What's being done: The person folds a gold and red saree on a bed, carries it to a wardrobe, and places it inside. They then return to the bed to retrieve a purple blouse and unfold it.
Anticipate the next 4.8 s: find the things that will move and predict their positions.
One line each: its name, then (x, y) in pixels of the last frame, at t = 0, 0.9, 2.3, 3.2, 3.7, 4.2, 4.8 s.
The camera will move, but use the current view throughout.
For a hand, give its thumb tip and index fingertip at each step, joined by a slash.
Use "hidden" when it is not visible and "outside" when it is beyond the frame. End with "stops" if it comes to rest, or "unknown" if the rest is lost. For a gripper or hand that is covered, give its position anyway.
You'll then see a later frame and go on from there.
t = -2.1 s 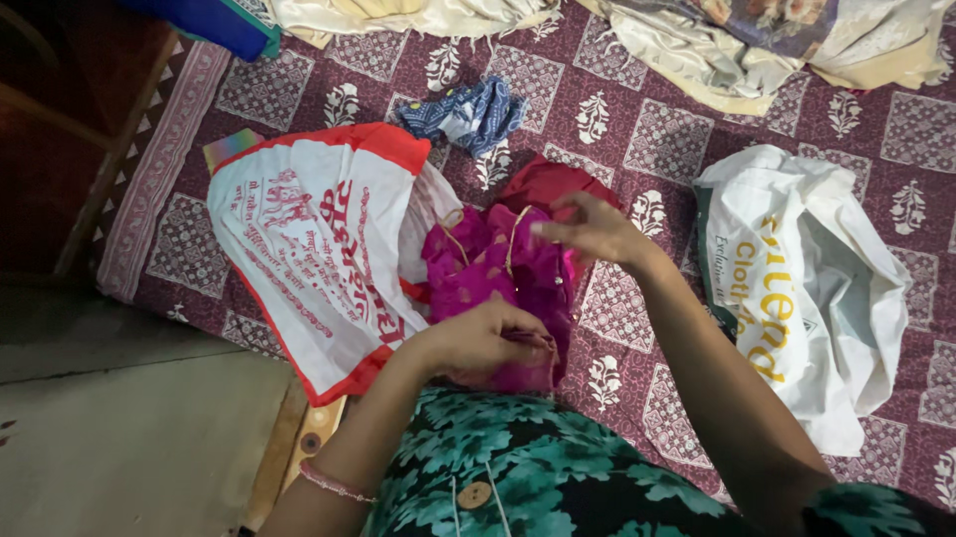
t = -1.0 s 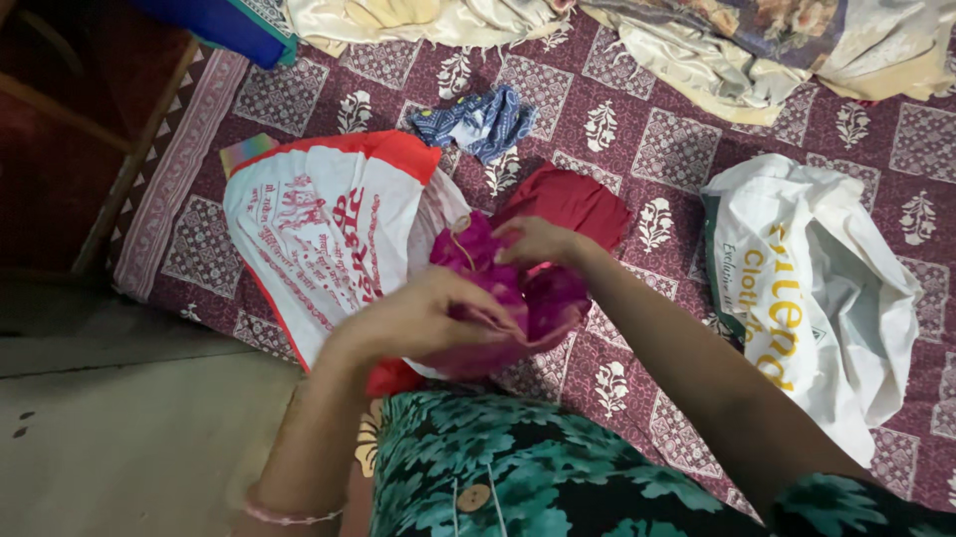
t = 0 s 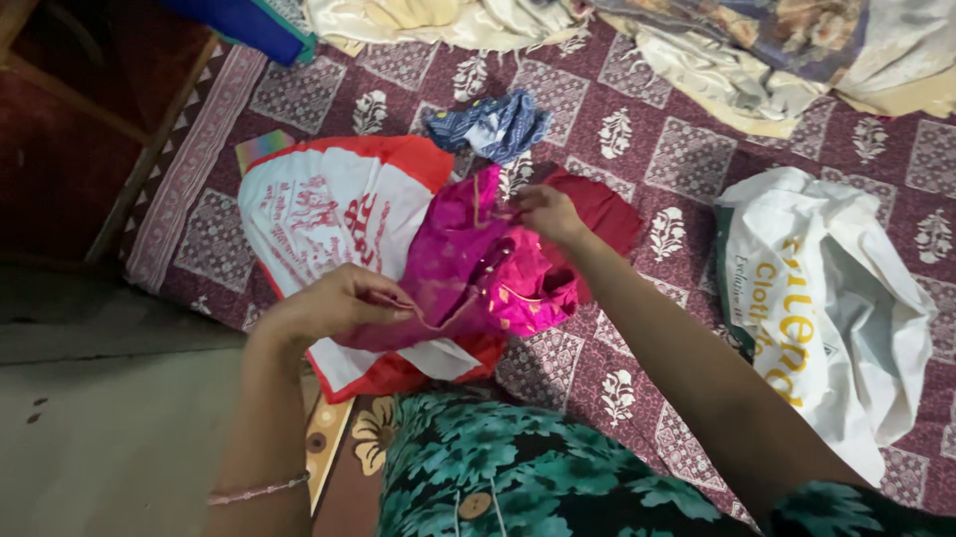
magenta blouse with gold motifs: (471, 268) (458, 266) (496, 251) (495, 250) (502, 258) (492, 287) (464, 232)
left hand: (397, 319)/(412, 312) (406, 310)/(420, 301) (369, 281)/(383, 273) (507, 161)/(510, 146) (471, 275)/(459, 273) (476, 297)/(467, 275) (433, 235)/(441, 178)
right hand: (530, 215)/(519, 197) (515, 279)/(487, 235) (537, 312)/(530, 301) (528, 351)/(523, 339) (536, 325)/(517, 338) (533, 337)/(513, 348) (474, 306)/(465, 257)

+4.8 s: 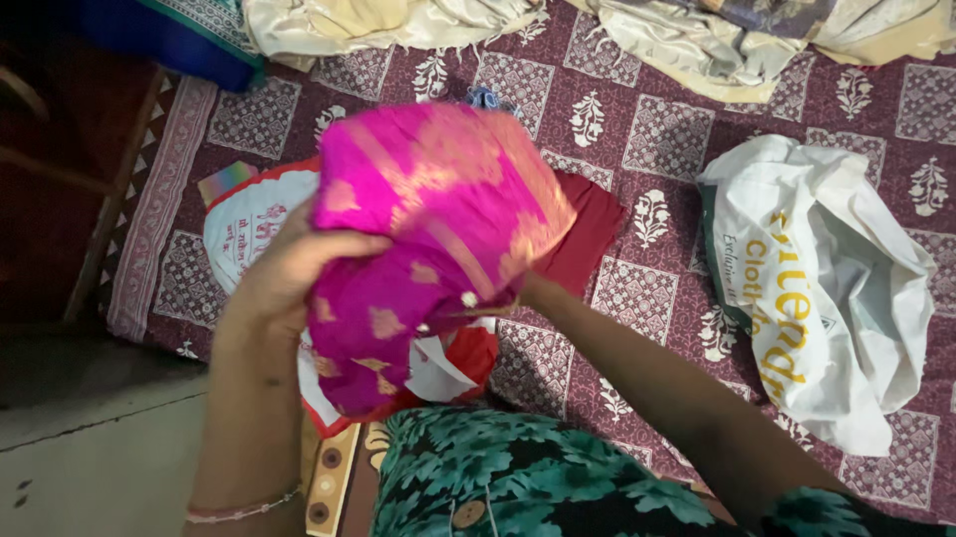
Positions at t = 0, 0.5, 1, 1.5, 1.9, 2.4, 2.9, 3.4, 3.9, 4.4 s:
magenta blouse with gold motifs: (426, 239) (327, 236) (382, 271) (381, 289) (346, 317) (349, 306) (349, 306) (361, 312) (364, 317) (369, 322)
left hand: (381, 250)/(386, 190) (261, 230)/(275, 199) (359, 268)/(342, 227) (340, 298)/(336, 265) (418, 295)/(394, 246) (430, 303)/(427, 283) (411, 307)/(405, 297) (452, 313)/(456, 306) (442, 309)/(416, 270) (349, 287)/(348, 286)
right hand: (452, 309)/(437, 261) (502, 293)/(490, 281) (520, 263)/(514, 256) (502, 278)/(496, 272) (470, 305)/(478, 300) (439, 300)/(443, 288) (468, 280)/(469, 274) (442, 292)/(437, 291) (496, 320)/(493, 301) (476, 294)/(477, 289)

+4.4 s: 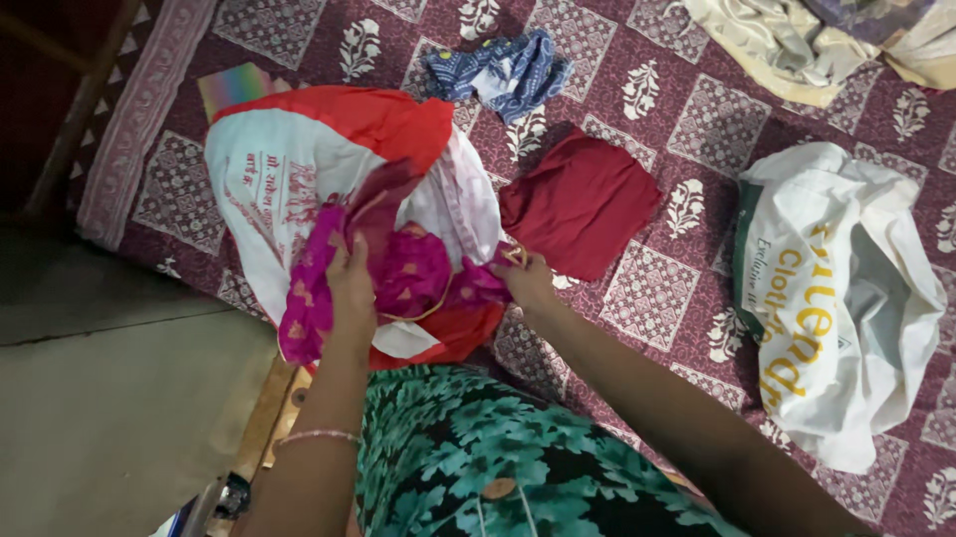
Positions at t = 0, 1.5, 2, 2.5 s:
magenta blouse with gold motifs: (373, 276) (391, 280) (413, 271) (429, 252)
left hand: (358, 235)/(354, 232) (359, 298)/(335, 292) (360, 249)/(362, 223) (325, 245)/(397, 210)
right hand: (492, 266)/(493, 259) (442, 342)/(424, 293) (435, 296)/(419, 267) (426, 226)/(427, 204)

